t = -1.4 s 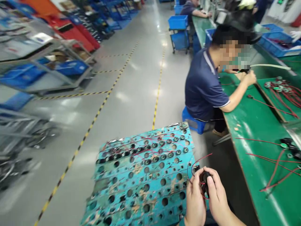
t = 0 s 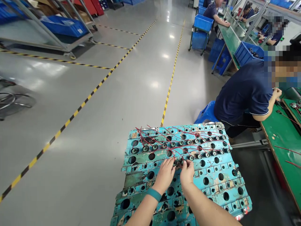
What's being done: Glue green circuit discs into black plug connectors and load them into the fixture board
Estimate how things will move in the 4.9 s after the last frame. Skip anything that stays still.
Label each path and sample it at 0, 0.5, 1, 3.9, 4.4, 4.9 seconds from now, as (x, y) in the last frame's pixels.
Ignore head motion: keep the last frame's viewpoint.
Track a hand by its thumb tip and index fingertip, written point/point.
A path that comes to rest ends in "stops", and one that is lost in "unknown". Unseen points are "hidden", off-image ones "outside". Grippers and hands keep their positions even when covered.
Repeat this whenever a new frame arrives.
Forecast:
left hand: (173, 166)/(177, 159) (172, 166)/(177, 158) (173, 164)/(175, 157) outside outside outside
right hand: (184, 159)/(185, 158) (185, 157)/(186, 156) (183, 159)/(183, 158) outside outside outside

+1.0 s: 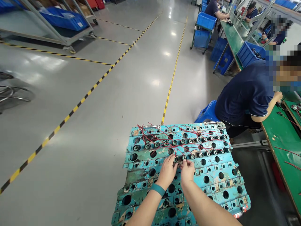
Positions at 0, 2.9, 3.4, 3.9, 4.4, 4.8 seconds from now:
left hand: (175, 162)/(176, 155) outside outside outside outside outside
right hand: (184, 157)/(184, 157) outside outside outside outside outside

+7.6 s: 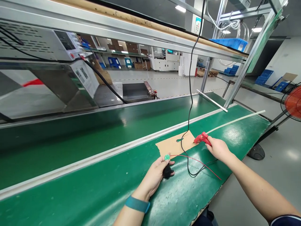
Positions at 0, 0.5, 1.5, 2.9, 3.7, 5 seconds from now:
black plug connector with green disc and red wire: (167, 170) (151, 184) (101, 211) (107, 214) (108, 214) (110, 211)
red hot glue gun: (203, 138) (228, 132) (132, 175) (132, 184) (130, 187) (130, 191)
left hand: (172, 159)/(171, 157) (155, 170)/(155, 171) (96, 198)/(110, 191) (106, 200)/(123, 196) (108, 201)/(124, 198) (109, 204)/(120, 207)
right hand: (207, 145)/(207, 141) (223, 139)/(220, 139) (125, 192)/(136, 187) (132, 194)/(141, 200) (131, 197)/(125, 193) (133, 201)/(128, 199)

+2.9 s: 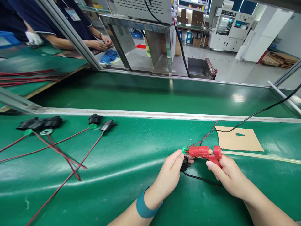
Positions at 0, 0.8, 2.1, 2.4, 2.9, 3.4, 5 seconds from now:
red hot glue gun: (207, 154) (208, 155) (208, 159) (208, 160) (208, 159) (209, 159) (283, 167)
left hand: (186, 153)/(194, 157) (187, 154)/(195, 159) (187, 157)/(192, 163) (186, 158)/(188, 166) (186, 157)/(187, 167) (186, 157)/(190, 165) (185, 151)/(188, 152)
right hand: (208, 163)/(211, 172) (209, 165)/(200, 157) (210, 170)/(201, 163) (210, 172)/(202, 163) (211, 172)/(203, 164) (212, 172)/(208, 174) (286, 166)/(293, 174)

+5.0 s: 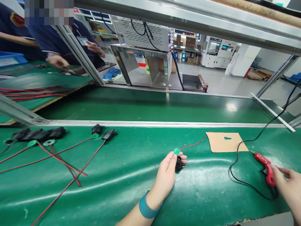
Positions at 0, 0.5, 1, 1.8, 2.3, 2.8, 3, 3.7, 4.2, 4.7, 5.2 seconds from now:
black plug connector with green disc and red wire: (179, 164) (181, 171) (181, 179) (183, 180) (183, 180) (183, 181) (183, 182) (183, 185) (183, 185) (180, 186) (179, 185)
left hand: (178, 152)/(182, 155) (189, 161)/(193, 166) (190, 163)/(195, 166) (190, 174)/(196, 166) (190, 168)/(195, 169) (189, 169)/(193, 172) (189, 171)/(193, 174) (189, 172)/(193, 174) (191, 172)/(194, 170) stops
right hand: (266, 163)/(273, 169) (193, 154)/(192, 163) (194, 164)/(192, 169) (199, 169)/(194, 175) (196, 171)/(194, 178) (194, 170)/(194, 178) (195, 170)/(194, 178) (198, 168)/(193, 173) (196, 174)/(193, 171) (196, 175)/(196, 178) (198, 172)/(198, 173)

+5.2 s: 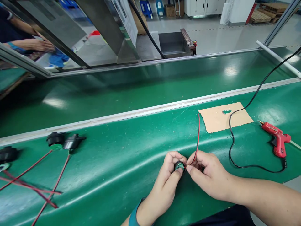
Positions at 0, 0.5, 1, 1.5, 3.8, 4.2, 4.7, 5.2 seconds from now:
black plug connector with green disc and red wire: (179, 167) (179, 169) (179, 168) (179, 166) (149, 147) stops
left hand: (181, 168)/(185, 162) (178, 166)/(184, 165) (179, 165)/(183, 163) (176, 163)/(183, 158) unknown
right hand: (188, 169)/(189, 171) (188, 173)/(191, 179) (191, 171)/(191, 176) (187, 165)/(188, 172) unknown

